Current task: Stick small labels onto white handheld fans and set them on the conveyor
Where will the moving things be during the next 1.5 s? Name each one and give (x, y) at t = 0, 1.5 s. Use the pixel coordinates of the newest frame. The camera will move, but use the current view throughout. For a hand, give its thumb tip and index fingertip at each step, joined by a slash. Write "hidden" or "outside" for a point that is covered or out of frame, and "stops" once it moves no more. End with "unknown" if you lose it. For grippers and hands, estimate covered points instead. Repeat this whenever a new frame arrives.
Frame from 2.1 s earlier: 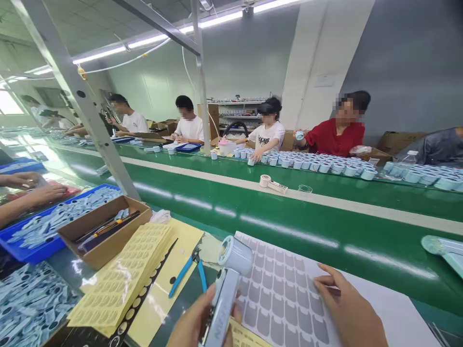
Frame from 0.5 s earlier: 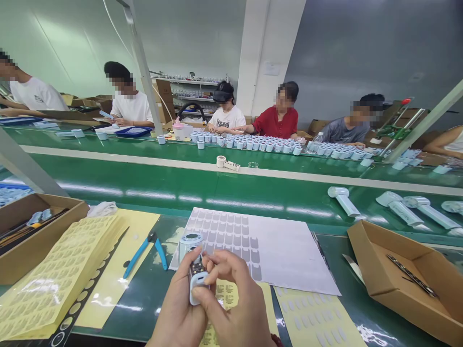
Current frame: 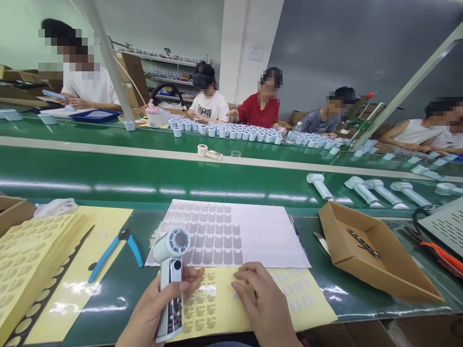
white handheld fan: (171, 278) (188, 252)
left hand: (192, 279)/(189, 269) (184, 236)/(192, 233)
right hand: (236, 281)/(233, 283) (195, 276)/(198, 280)

